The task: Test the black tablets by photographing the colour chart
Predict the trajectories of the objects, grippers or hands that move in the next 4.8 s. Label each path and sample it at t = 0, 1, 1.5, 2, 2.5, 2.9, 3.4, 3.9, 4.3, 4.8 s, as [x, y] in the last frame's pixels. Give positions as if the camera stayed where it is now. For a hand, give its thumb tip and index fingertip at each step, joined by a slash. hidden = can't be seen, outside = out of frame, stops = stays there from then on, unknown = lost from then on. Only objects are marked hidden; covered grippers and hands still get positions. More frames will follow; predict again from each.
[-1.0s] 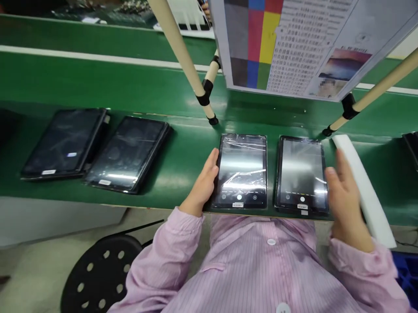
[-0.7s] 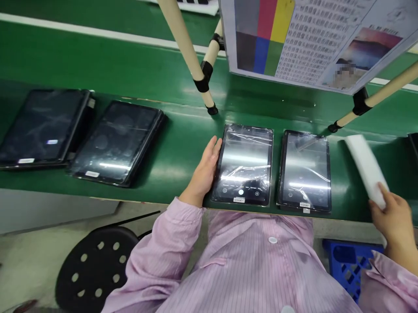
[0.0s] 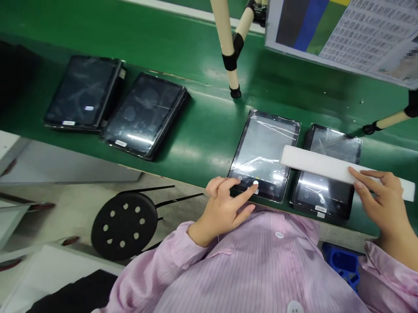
white foam strip: [346, 172] [335, 173] [339, 176] [369, 195] [400, 215] stops
black tablet: [265, 155] [265, 155] [265, 155] [265, 155] [265, 155] [260, 156] [270, 160] [360, 105] [369, 110] [374, 99]
left hand: [251, 203]/[255, 188] [316, 222]/[323, 209] [267, 207]/[282, 203] [261, 200]/[275, 193] [241, 189]/[234, 151] [232, 159]/[227, 149] [240, 163]/[237, 149] [243, 174]/[243, 130] [301, 202]/[233, 129] [300, 197]/[236, 130]
right hand: [356, 182]/[350, 171] [350, 179]/[338, 167] [352, 187]/[341, 174] unknown

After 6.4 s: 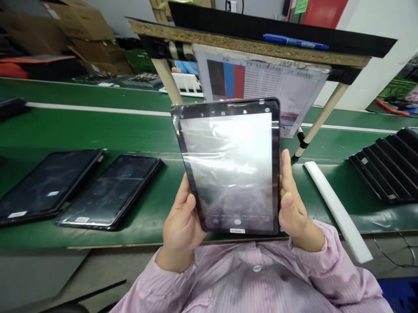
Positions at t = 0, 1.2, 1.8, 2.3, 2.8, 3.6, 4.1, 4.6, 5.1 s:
black tablet: [232, 168] [230, 193] stops
black tablet: [266, 224] [266, 224] [287, 192] [280, 184] [239, 157] [252, 145] [242, 165] [271, 178] [278, 197]
left hand: [195, 191]/[188, 173] [246, 213]/[245, 193] [271, 207]/[260, 185] [252, 199]/[244, 177] [243, 207]/[190, 172] [248, 211]/[187, 174] [202, 191]/[203, 172] [235, 194]/[229, 179] [263, 205]/[254, 189]
right hand: [282, 188]/[273, 151] [303, 204]/[305, 195] [307, 193]/[303, 186] [299, 199]/[303, 176] [292, 170]/[257, 167] [290, 170]/[260, 157] [297, 185]/[280, 153] [321, 172]/[318, 137] [301, 174]/[297, 167]

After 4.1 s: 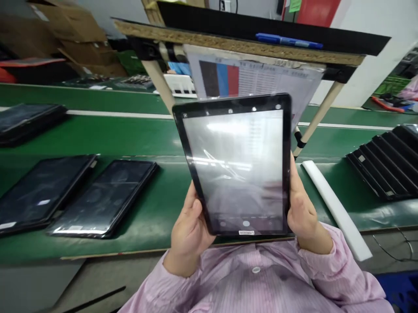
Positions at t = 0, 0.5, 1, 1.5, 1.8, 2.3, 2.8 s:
black tablet: [238, 168] [268, 180] [277, 198] [273, 194] stops
left hand: [198, 196]/[199, 176] [232, 197]/[226, 181] [262, 207]/[252, 190] [217, 200]/[222, 192] [222, 204]/[226, 196] [232, 207]/[238, 199] [267, 219]/[260, 198]
right hand: [294, 187]/[277, 154] [318, 173]/[315, 137] [299, 173]/[295, 167] [282, 195]/[273, 188] [294, 198]/[286, 195] [295, 198]/[287, 195] [305, 190]/[300, 182]

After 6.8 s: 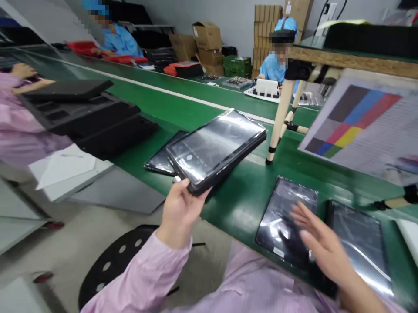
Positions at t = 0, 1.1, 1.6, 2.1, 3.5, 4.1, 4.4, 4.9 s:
white foam strip: [409, 237] [409, 237] [409, 237] [409, 237] [380, 254] [362, 241] [366, 243] [389, 256]
black tablet: [217, 145] [300, 213] [315, 221] [369, 259] [363, 254] stops
left hand: [191, 176]/[190, 176] [266, 215]/[267, 201] [295, 259]/[283, 215] [343, 308]/[343, 252] [278, 264]/[287, 260] [280, 269]/[284, 251] [278, 280]/[281, 269] [344, 308]/[362, 302]

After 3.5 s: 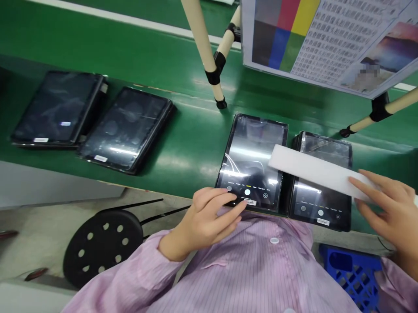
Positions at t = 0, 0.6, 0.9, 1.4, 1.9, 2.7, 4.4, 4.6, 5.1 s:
white foam strip: [336, 178] [324, 171] [328, 171] [340, 177] [352, 178] [345, 169] hidden [385, 188] outside
black tablet: [253, 163] [253, 163] [253, 163] [253, 163] [253, 163] [253, 163] [253, 163] [253, 163] [245, 160]
left hand: [235, 212]/[243, 205] [235, 216]/[241, 198] [229, 228]/[235, 216] [299, 226]/[314, 219] [314, 225]/[321, 216] [308, 213]/[309, 208] [256, 209]/[264, 200] [253, 210]/[259, 196] [228, 195]/[208, 153]
right hand: [362, 201]/[353, 181] [347, 188]/[342, 173] [348, 183]/[342, 173] [342, 184]/[333, 172] [345, 186]/[330, 173] [348, 189]/[335, 175] unknown

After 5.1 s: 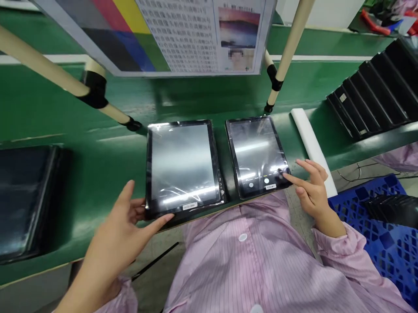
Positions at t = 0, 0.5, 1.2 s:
black tablet: [183, 168] [178, 165] [167, 74]
left hand: [176, 209]/[134, 180] [144, 178]/[147, 173] [63, 194]/[58, 154]
right hand: [297, 184]/[282, 176] [263, 174]/[249, 164] [241, 107]/[213, 111]

